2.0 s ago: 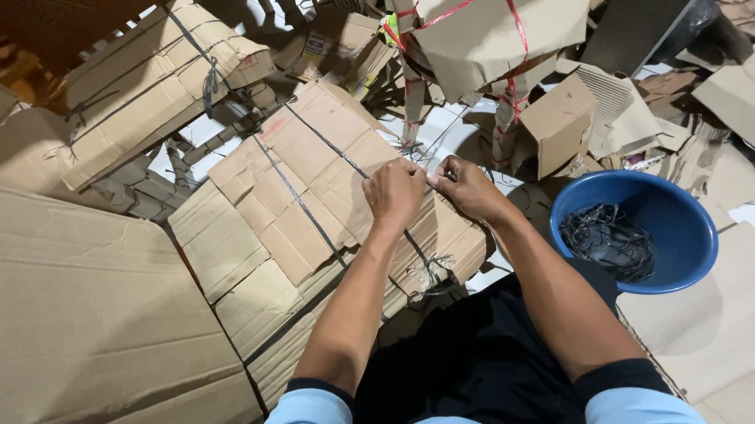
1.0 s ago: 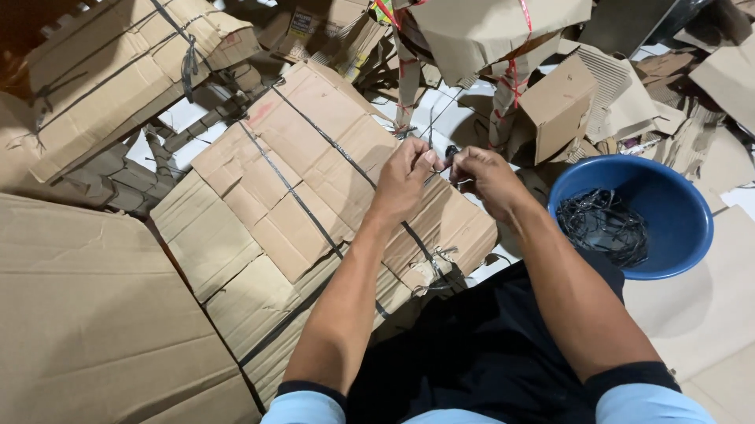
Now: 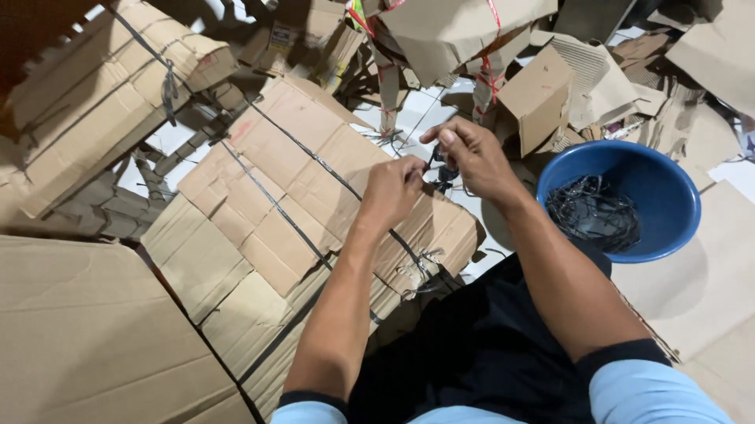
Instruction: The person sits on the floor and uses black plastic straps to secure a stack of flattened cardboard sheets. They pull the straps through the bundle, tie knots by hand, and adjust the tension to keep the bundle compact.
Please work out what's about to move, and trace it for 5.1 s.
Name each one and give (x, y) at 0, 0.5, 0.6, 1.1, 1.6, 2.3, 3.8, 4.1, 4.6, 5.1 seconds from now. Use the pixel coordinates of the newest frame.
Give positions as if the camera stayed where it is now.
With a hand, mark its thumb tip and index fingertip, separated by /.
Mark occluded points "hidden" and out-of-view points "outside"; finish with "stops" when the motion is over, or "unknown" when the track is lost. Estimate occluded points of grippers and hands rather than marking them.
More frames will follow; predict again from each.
black plastic strap: (429, 167) (418, 171) (420, 174) (413, 179) stops
left hand: (419, 180)/(426, 177) (418, 164)/(424, 174) (414, 164)/(420, 175) (409, 174)/(407, 170) (412, 182)/(408, 164) (403, 166)/(408, 165) (403, 181)/(403, 183) (399, 188)/(394, 189) (404, 175)/(407, 179) (414, 183)/(415, 185)
right hand: (444, 131)/(432, 141) (419, 173)/(416, 163) (427, 169)/(427, 164) (422, 185)/(413, 180) (426, 187)/(414, 185) (432, 161)/(422, 159) (430, 171)/(426, 165) (432, 165)/(427, 162) (425, 146)/(416, 156) (412, 156)/(413, 164)

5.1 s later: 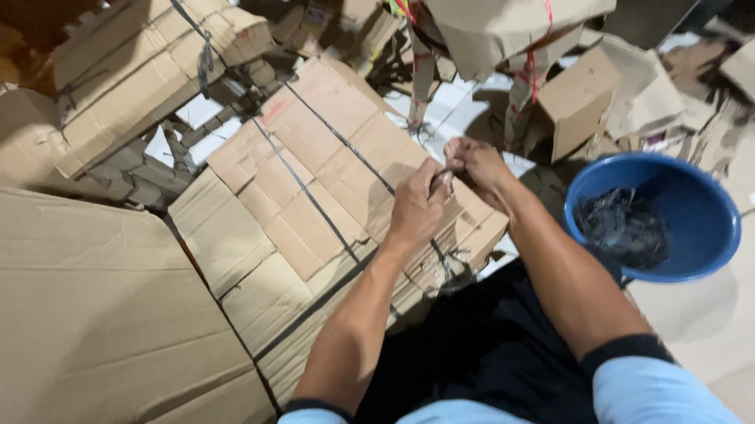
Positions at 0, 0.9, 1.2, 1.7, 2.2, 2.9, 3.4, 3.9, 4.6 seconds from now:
strapped bundle of flattened cardboard: (304, 203) (296, 256) (298, 254) (301, 253) (304, 267) (293, 250) (288, 265) (286, 262) (304, 242)
left hand: (446, 178)/(446, 180) (321, 380)/(281, 379) (320, 374)/(275, 367) (318, 363)/(296, 352) outside (272, 372)/(265, 377) (265, 401)/outside (251, 386)/(209, 418) (315, 392)/(298, 379)
right hand: (443, 149)/(444, 158) (459, 189)/(453, 172) (452, 189)/(449, 185) (443, 185)/(455, 170) (471, 181)/(464, 191) (433, 199)/(428, 161) (440, 204)/(432, 165) (439, 201)/(432, 164) (436, 187)/(444, 133)

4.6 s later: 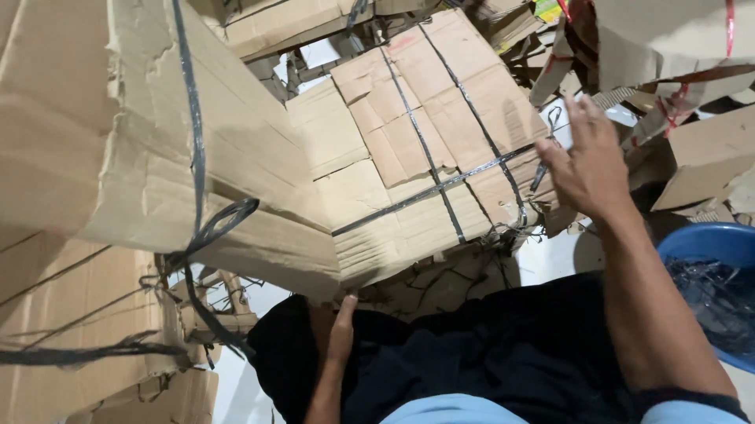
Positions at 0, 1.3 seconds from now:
right hand: (542, 138)/(568, 93) (614, 188)/(564, 192)

